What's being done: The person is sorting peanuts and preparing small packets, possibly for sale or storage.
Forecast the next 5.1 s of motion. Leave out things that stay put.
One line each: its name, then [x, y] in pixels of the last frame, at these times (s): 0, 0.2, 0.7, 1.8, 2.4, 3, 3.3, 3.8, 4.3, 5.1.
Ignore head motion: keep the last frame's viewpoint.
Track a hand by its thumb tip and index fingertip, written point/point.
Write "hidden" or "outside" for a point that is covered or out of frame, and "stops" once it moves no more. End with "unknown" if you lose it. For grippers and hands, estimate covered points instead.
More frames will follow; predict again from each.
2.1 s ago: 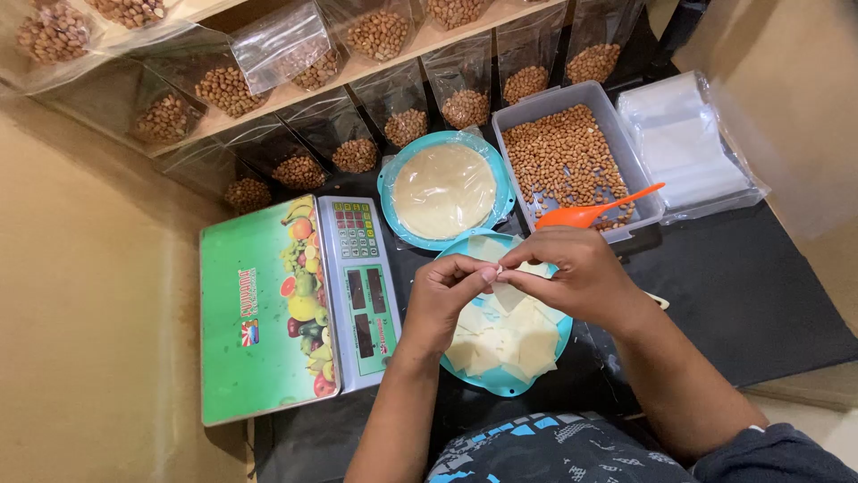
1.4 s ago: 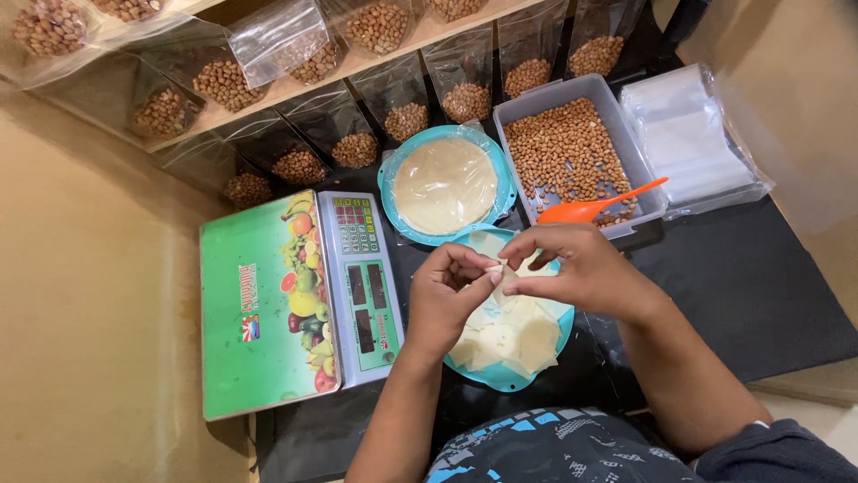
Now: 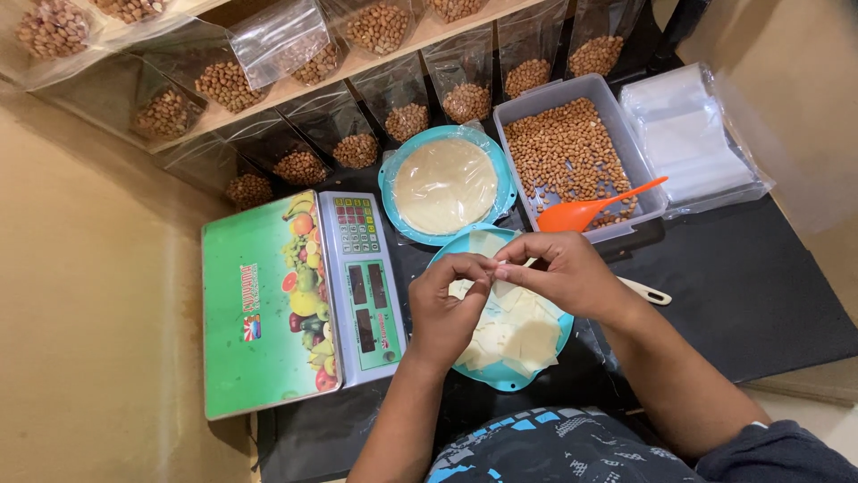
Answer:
left hand: [488, 278]/[480, 275] [493, 273]/[476, 259] [494, 275]/[475, 243] [502, 269]/[482, 267] [496, 274]/[486, 271] [498, 277]/[487, 274] [499, 277]/[485, 277] [497, 274]/[478, 269] [495, 277]/[475, 253] [497, 282]/[474, 262]

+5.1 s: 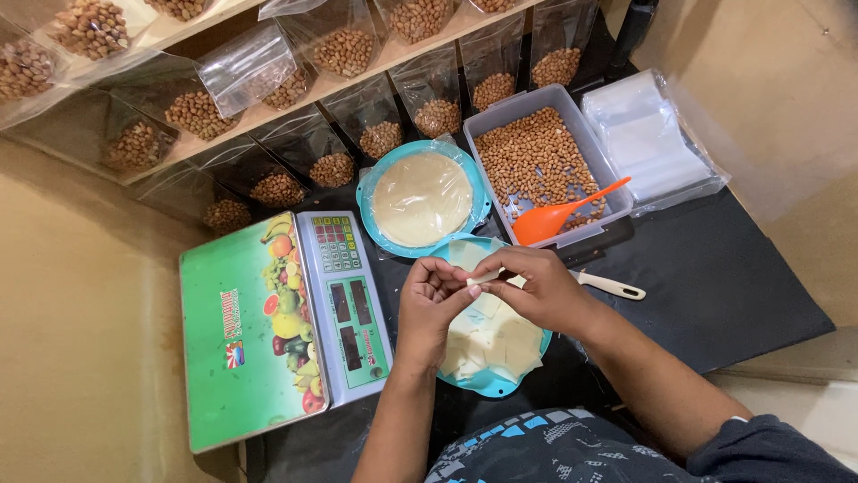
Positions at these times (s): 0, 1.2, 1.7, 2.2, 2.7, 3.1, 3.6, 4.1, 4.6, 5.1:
small pale pastry wrapper piece: [480, 278] [450, 284] [474, 290] [479, 283] [480, 282] [480, 280] [481, 278] [480, 281] [486, 286] [481, 292]
left hand: [475, 289]/[452, 271] [454, 293]/[432, 280] [475, 300]/[452, 284] [471, 293]/[459, 271] [468, 287]/[463, 274] [470, 291]/[466, 273] [471, 293]/[467, 274] [472, 296]/[470, 270] [478, 300]/[478, 273] [474, 286]/[468, 277]
right hand: [481, 289]/[475, 275] [510, 270]/[502, 246] [489, 301]/[481, 279] [492, 292]/[486, 276] [491, 295]/[484, 276] [493, 284]/[489, 271] [497, 273]/[493, 271] [493, 277]/[485, 266] [492, 274]/[490, 267] [490, 285]/[488, 280]

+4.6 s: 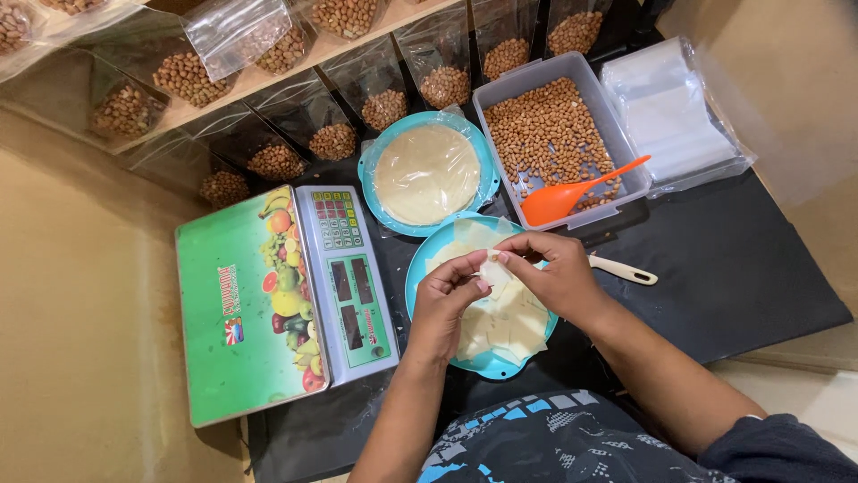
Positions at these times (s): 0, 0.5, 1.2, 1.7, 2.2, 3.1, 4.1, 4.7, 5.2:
blue plate of cut wrapper squares: [481, 297] [481, 297] [481, 297] [481, 297] [481, 297] [488, 304] [522, 263] [473, 252] [240, 311]
left hand: [483, 284]/[485, 257] [479, 269]/[474, 259] [485, 283]/[476, 269] [461, 289]/[457, 257] [472, 284]/[465, 256] [459, 283]/[411, 250] [442, 282]/[408, 245] [399, 287]/[373, 248] [187, 355]/[145, 346]
right hand: [499, 258]/[498, 251] [497, 269]/[495, 263] [498, 262]/[499, 256] [522, 241]/[523, 236] [598, 215]/[596, 209] [545, 293]/[553, 282] [612, 240]/[600, 210] [569, 232]/[557, 197] [281, 286]/[269, 236]

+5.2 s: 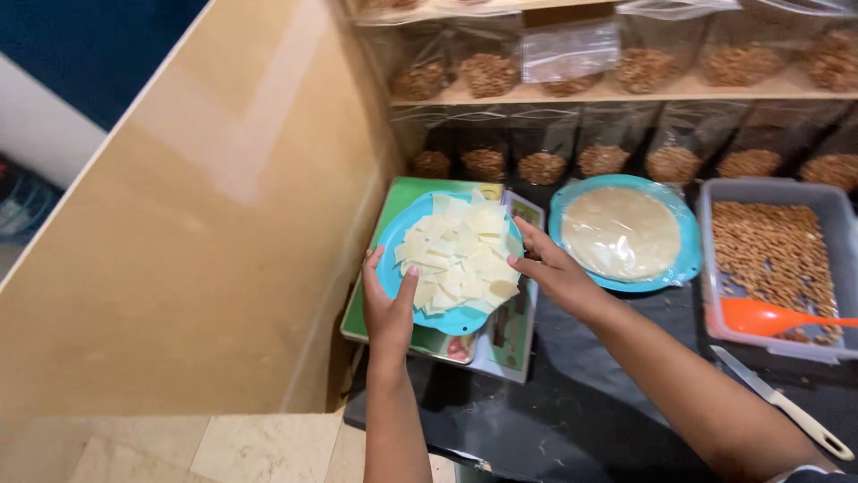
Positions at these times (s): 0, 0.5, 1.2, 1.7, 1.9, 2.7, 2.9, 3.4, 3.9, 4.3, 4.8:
blue plate of cut wrapper squares: [449, 262] [441, 254] [471, 260] stops
plastic pack of round pastry wrappers: [621, 233] [621, 233] [621, 233] [621, 233] [621, 233] [659, 237] [686, 240] [694, 282] [701, 291] stops
left hand: [414, 270]/[383, 246] [464, 295]/[435, 262] [616, 297]/[576, 275] [598, 271]/[578, 266] [596, 262]/[582, 266] [664, 250]/[658, 250] [651, 262]/[618, 234] [679, 299]/[669, 278] [683, 309]/[670, 283] [682, 313]/[672, 296] [681, 312]/[669, 300]
right hand: [511, 260]/[514, 218] [579, 299]/[594, 251] [745, 344]/[737, 313] [676, 309]/[694, 285] [674, 312]/[692, 290] [694, 278]/[698, 247] [744, 256]/[744, 246] [782, 294]/[769, 265] [785, 307]/[780, 277] [787, 311]/[781, 279] [790, 304]/[794, 270]

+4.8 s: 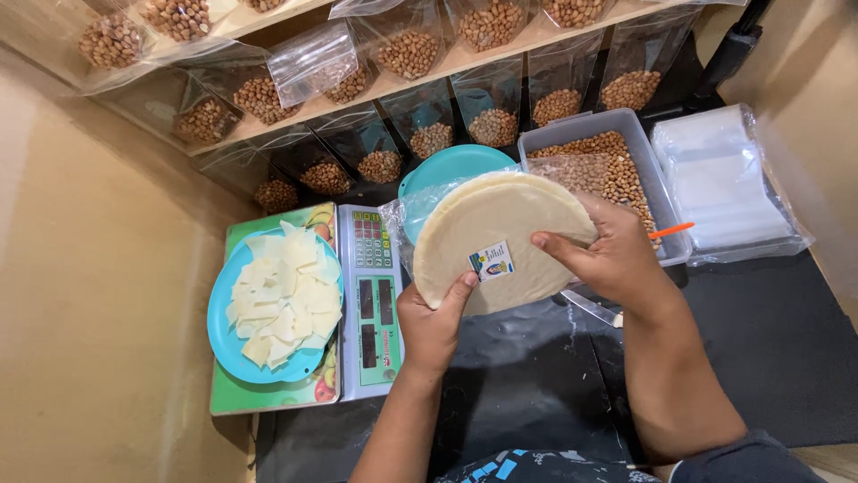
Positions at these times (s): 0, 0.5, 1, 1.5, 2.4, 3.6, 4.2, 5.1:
plastic pack of round pastry wrappers: [504, 243] [506, 254] [507, 265] [507, 258] [500, 275] [492, 254] stops
left hand: [472, 278]/[465, 267] [472, 292]/[468, 269] [470, 297]/[465, 258] [473, 294]/[469, 273] [459, 298]/[468, 281] [429, 298]/[441, 261] [427, 290]/[439, 263] [434, 289]/[445, 264]
right hand: [536, 242]/[535, 207] [544, 251]/[538, 208] [550, 263]/[533, 214] [551, 261]/[536, 211] [559, 237]/[542, 207] [547, 242]/[529, 207] [542, 250]/[528, 211] [542, 252]/[528, 214]

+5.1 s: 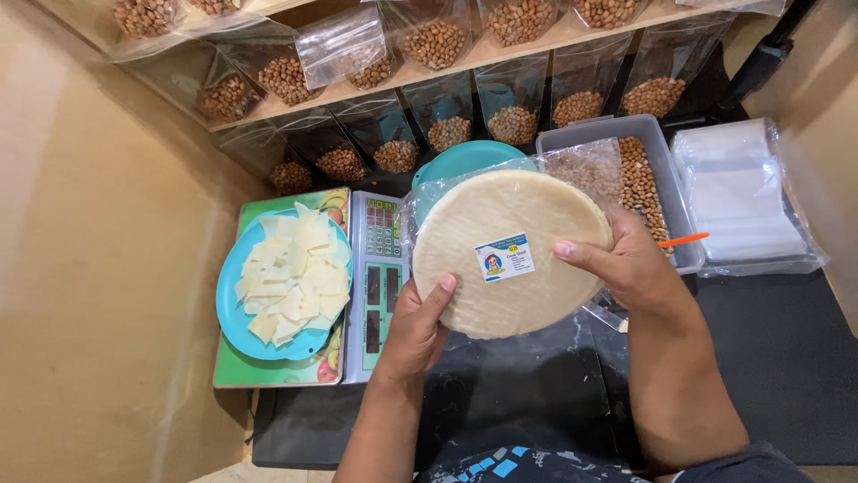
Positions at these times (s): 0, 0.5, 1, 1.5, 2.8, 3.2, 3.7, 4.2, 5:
plastic pack of round pastry wrappers: [511, 252] [511, 252] [511, 253] [511, 255] [507, 250] [506, 253] [509, 265] [565, 299] [510, 341]
left hand: [448, 279]/[460, 256] [451, 278]/[462, 255] [455, 280]/[467, 261] [462, 283]/[465, 258] [467, 283]/[470, 269] [465, 285]/[466, 270] [466, 289]/[472, 271] [517, 303]/[535, 282] [451, 332]/[475, 296]
right hand: [559, 249]/[547, 211] [559, 248]/[549, 210] [556, 250]/[547, 210] [554, 252]/[544, 215] [549, 253]/[538, 214] [546, 254]/[535, 219] [552, 269]/[543, 241] [654, 338]/[647, 293] [616, 438]/[644, 335]

